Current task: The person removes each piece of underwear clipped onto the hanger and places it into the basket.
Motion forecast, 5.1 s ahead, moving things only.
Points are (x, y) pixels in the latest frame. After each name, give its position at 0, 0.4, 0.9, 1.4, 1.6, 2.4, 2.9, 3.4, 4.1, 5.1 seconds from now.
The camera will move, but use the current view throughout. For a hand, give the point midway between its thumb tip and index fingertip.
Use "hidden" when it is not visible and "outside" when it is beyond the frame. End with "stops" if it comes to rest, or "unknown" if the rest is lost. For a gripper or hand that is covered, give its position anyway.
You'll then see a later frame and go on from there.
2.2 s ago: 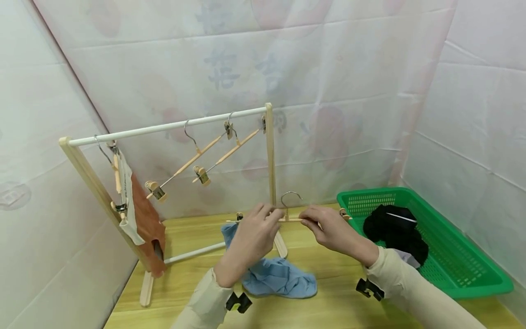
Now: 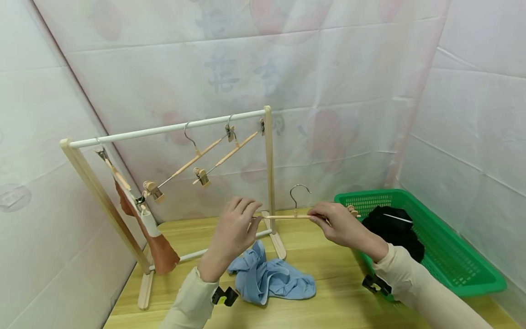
light blue underwear: (270, 277) (270, 277) (270, 277) (270, 277) (270, 277) (270, 277) (270, 277) (265, 276) (265, 278) (292, 252)
wooden clip hanger: (296, 217) (292, 216) (287, 219) (282, 220) (280, 220) (253, 217) (239, 219) (233, 220) stops
left hand: (266, 214) (284, 220) (285, 225) (284, 225) (280, 225) (255, 222) (242, 224) (235, 226) stops
right hand: (313, 222) (308, 222) (302, 225) (298, 226) (295, 225) (278, 264) (273, 268) (264, 276) (261, 275) (301, 239)

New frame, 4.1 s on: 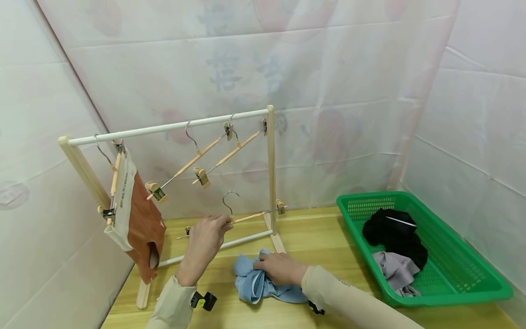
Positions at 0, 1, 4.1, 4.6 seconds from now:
light blue underwear: (265, 281) (292, 258) (437, 273) (437, 273)
right hand: (261, 276) (302, 242) unknown

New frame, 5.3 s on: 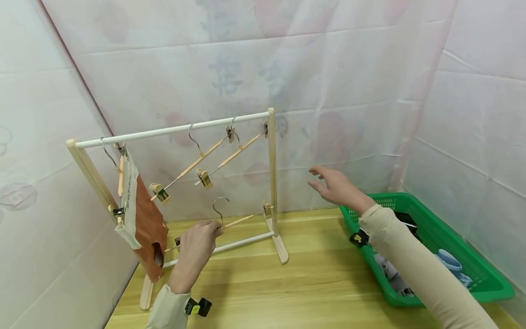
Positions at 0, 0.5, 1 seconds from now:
wooden clip hanger: (223, 227) (211, 227) (193, 217)
left hand: (225, 234) (213, 233) (197, 223)
right hand: (313, 178) (283, 166) (272, 166)

